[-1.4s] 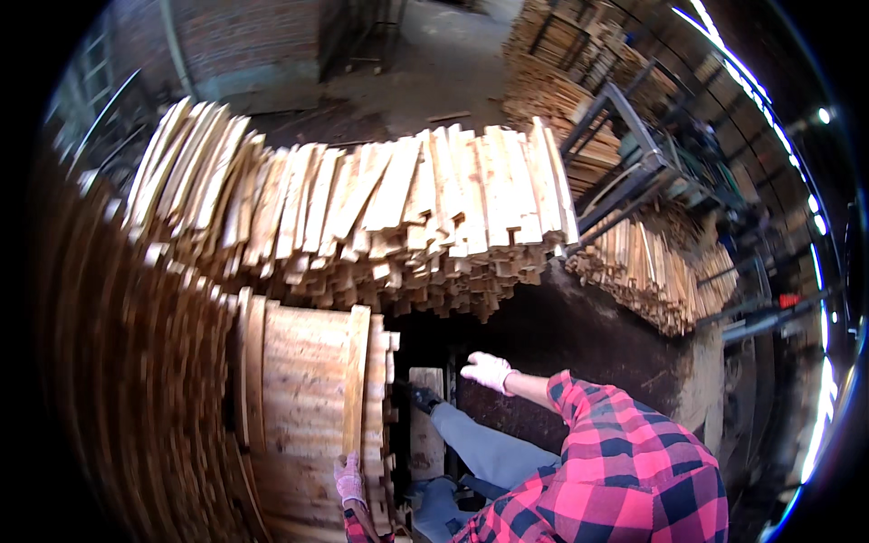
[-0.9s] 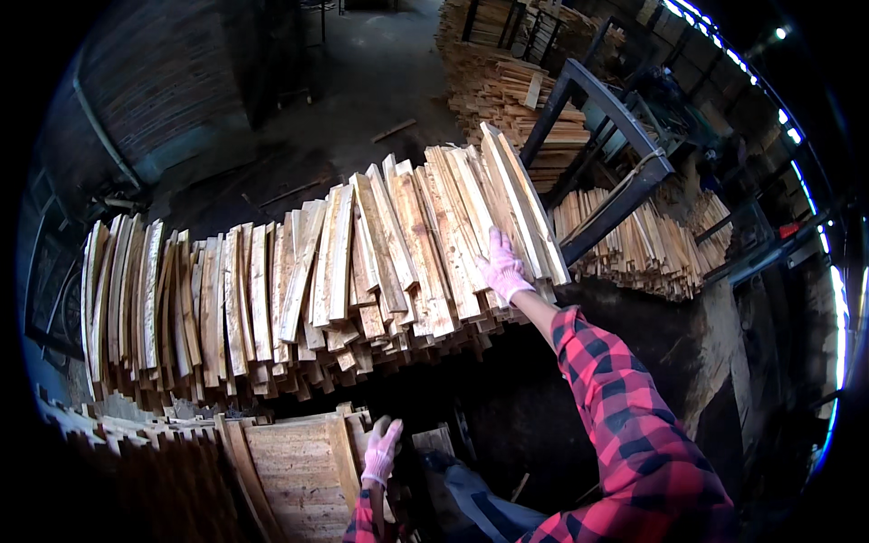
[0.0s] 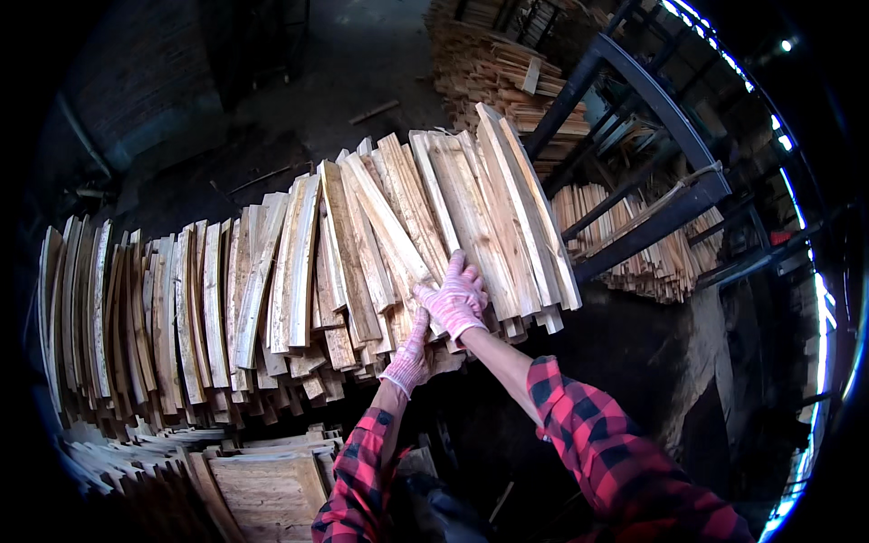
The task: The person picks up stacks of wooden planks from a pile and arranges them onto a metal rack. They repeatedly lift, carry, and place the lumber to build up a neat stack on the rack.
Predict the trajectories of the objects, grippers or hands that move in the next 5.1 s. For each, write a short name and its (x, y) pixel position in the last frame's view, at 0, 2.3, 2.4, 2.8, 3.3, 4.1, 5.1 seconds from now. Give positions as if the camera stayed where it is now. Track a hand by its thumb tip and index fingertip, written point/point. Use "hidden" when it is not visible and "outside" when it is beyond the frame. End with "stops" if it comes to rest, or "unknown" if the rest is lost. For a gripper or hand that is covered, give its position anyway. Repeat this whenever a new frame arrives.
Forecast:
bundle of pale wooden planks: (407, 238) outside stops
bundle of mixed brown wooden planks: (358, 251) (358, 251) (358, 251) (359, 247) (348, 243) (397, 324) (334, 495)
left hand: (426, 308)/(445, 308) (312, 514)/(315, 489) (350, 435)/(330, 414) (324, 300)/(339, 304) (303, 265)/(345, 280) (396, 412)/(400, 399) outside/(384, 540)
right hand: (420, 292)/(467, 252) (439, 359)/(445, 361) (444, 333)/(444, 343) (395, 316)/(381, 307) (385, 252)/(372, 245) (414, 373)/(419, 360) (412, 521)/(396, 504)

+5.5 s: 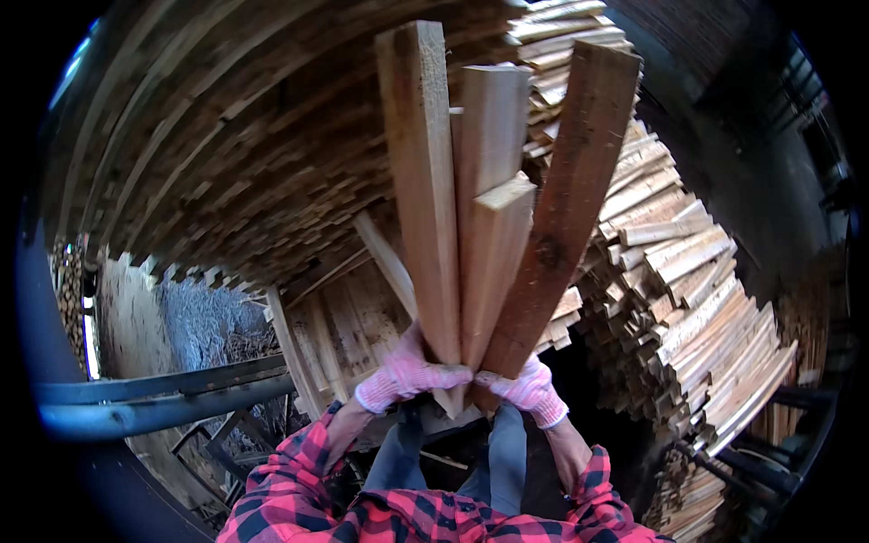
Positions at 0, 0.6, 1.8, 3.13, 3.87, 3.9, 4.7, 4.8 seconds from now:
bundle of mixed brown wooden planks: (489, 231) (326, 308) (378, 323) (392, 336) (394, 338) (394, 337) stops
flat yellowish wooden plank: hidden hidden (346, 320) (336, 361) (328, 356) stops
left hand: (468, 375)/(444, 310) (329, 354)/(335, 331) (376, 357)/(364, 346) (345, 348)/(326, 347) (308, 345)/(291, 347) (309, 344)/(291, 347) (298, 342)/(285, 344) (298, 343)/(287, 345)
right hand: (478, 381)/(490, 341) (360, 334)/(366, 290) (377, 334)/(388, 306) (383, 342)/(383, 308) (386, 343)/(385, 308) (386, 343)/(386, 308) (396, 341)/(391, 305) (397, 342)/(390, 305)

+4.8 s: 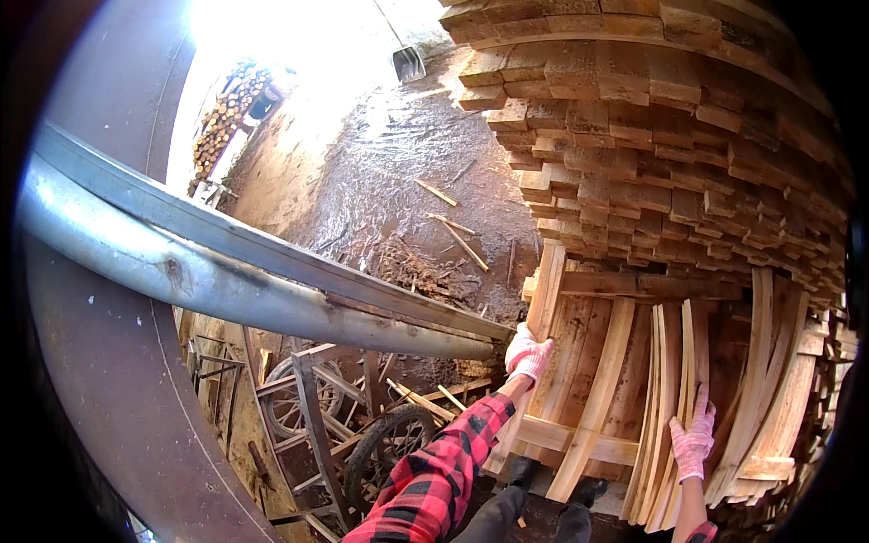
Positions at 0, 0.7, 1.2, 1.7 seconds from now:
flat yellowish wooden plank: (599, 400) (599, 400) (629, 399) (634, 371)
left hand: (552, 341)/(528, 329) (542, 333)/(532, 318) (537, 331)/(526, 318) (534, 330)/(526, 317)
right hand: (679, 426)/(711, 385) (548, 361)/(576, 335) (608, 417)/(636, 386) (611, 390)/(637, 360)

